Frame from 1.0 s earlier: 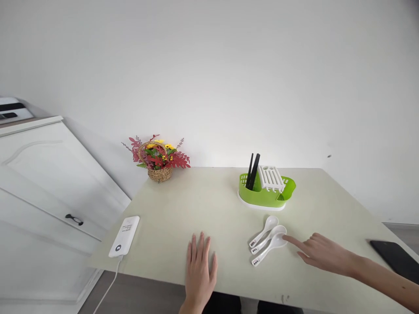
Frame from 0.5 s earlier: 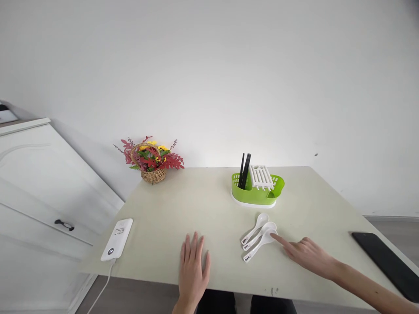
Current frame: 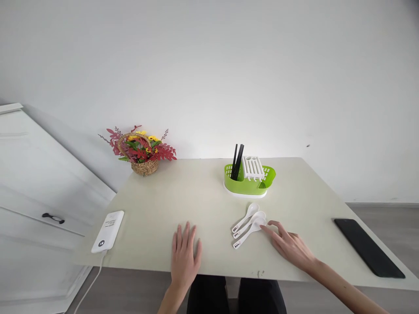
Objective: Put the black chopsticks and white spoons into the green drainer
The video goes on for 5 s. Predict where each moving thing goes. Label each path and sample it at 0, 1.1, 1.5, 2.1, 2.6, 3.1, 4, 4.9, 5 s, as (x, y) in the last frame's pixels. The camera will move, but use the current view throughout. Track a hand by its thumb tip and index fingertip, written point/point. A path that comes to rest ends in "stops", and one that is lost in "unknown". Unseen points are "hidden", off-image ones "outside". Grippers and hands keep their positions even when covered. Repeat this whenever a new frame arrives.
white soup spoon: (249, 233) (251, 231) (251, 232) (251, 233) (253, 235) (258, 236) (238, 238) (212, 243) (211, 244)
left hand: (199, 243)/(197, 225) (202, 233)/(199, 217) (205, 205)/(199, 195) (206, 197)/(199, 189) (206, 199)/(201, 190) (207, 206)/(204, 196) (210, 217)/(212, 218) (219, 234)/(214, 239) (219, 236)/(214, 242)
right hand: (277, 237)/(263, 226) (277, 240)/(268, 231) (276, 233)/(275, 227) (270, 225)/(269, 227) (272, 229)/(272, 233) (276, 230)/(276, 233) (255, 232)/(254, 236) (230, 231)/(230, 237) (228, 231)/(229, 237)

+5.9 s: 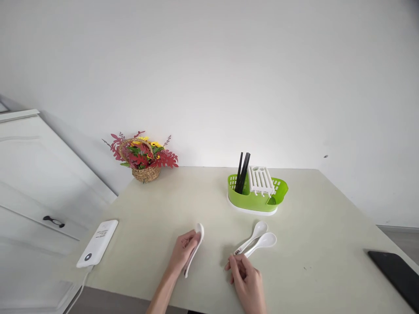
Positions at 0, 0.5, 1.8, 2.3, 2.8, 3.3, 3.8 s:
white soup spoon: (195, 249) (186, 234) (227, 172) (227, 180) (227, 176) (229, 180) (229, 180)
left hand: (201, 236)/(198, 249) (183, 226)/(187, 226) (233, 170)/(229, 169) (232, 181)/(227, 173) (230, 179)/(225, 170) (205, 227)/(205, 228) (211, 252)/(214, 252)
right hand: (232, 259)/(229, 271) (231, 259)/(230, 271) (230, 260)/(229, 271) (229, 260)/(229, 271) (230, 260)/(229, 272) (232, 263)/(230, 272) (277, 244)/(282, 245)

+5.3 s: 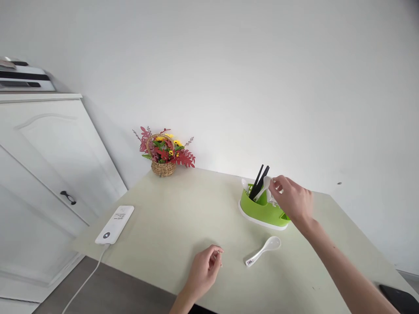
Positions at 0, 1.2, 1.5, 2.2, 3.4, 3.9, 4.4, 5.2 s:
green drainer basket: (263, 210) (263, 210) (263, 210) (263, 210) (263, 210) (263, 210) (263, 210) (273, 203)
white soup spoon: (263, 189) (260, 189) (251, 182) stops
white soup spoon: (264, 249) (264, 249) (264, 249) (262, 246) (264, 189) (253, 195) hidden hidden
right hand: (273, 182)/(275, 186) (262, 191)/(261, 190) (298, 227)/(296, 233) (277, 238)/(274, 241) (275, 185)/(275, 188) (258, 194)/(258, 199) (259, 202)/(258, 199) (286, 221)/(290, 209)

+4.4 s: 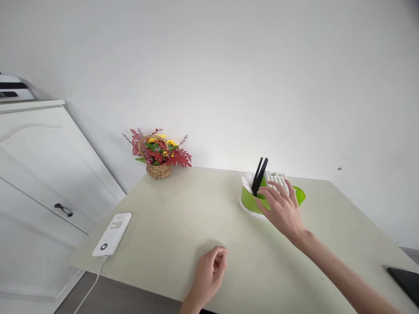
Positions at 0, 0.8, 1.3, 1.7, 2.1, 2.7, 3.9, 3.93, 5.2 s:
green drainer basket: (267, 200) (275, 197) (312, 193) stops
right hand: (260, 198)/(259, 195) (290, 214)/(292, 202) (328, 205)/(328, 199) (320, 223)/(335, 212) (307, 231)/(310, 222) (306, 250)/(308, 235) (310, 252)/(311, 237) unknown

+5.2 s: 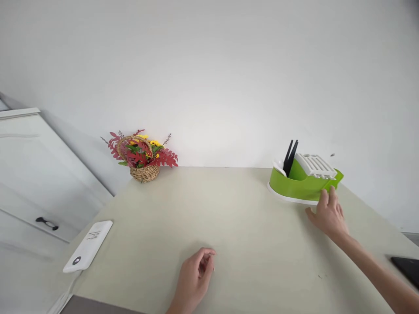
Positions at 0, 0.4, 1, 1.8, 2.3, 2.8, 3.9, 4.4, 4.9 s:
green drainer basket: (304, 183) (290, 190) (248, 201) (235, 205) stops
bunch of black chopsticks: (290, 158) (290, 158) (290, 158) (290, 158) (290, 158) (218, 175) (188, 152) (152, 214) hidden
left hand: (214, 258)/(217, 256) (215, 261)/(218, 261) (214, 267)/(219, 267) (215, 266)/(218, 265) (207, 241)/(209, 238) (228, 158)/(219, 158) (161, 132)/(163, 133) (159, 170)/(161, 172) unknown
right hand: (306, 203)/(320, 187) (292, 216)/(302, 196) (258, 230)/(262, 208) (251, 234)/(248, 213) (270, 227)/(276, 205) (272, 222)/(272, 216) (271, 224)/(269, 218) stops

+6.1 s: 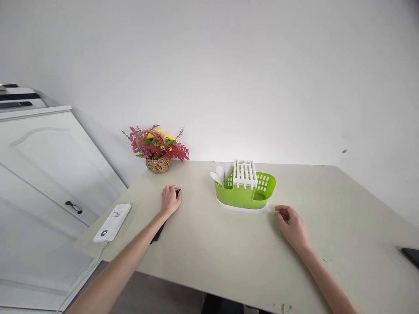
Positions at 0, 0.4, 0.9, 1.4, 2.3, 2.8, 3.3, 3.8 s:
bunch of black chopsticks: (162, 225) (178, 194) stops
white soup spoon: (216, 177) (216, 177) (219, 174) (221, 170) (219, 174) (223, 168) (204, 159) (181, 199)
white soup spoon: (220, 172) (220, 172) hidden hidden hidden hidden (203, 155) (185, 195)
white soup spoon: hidden hidden hidden hidden hidden hidden (204, 157) (183, 198)
left hand: (180, 192)/(179, 189) (204, 170)/(203, 166) (228, 172)/(233, 165) (223, 171)/(226, 168) (225, 174)/(226, 176) (228, 168)/(229, 169) (197, 149)/(198, 153) (183, 183)/(179, 186)

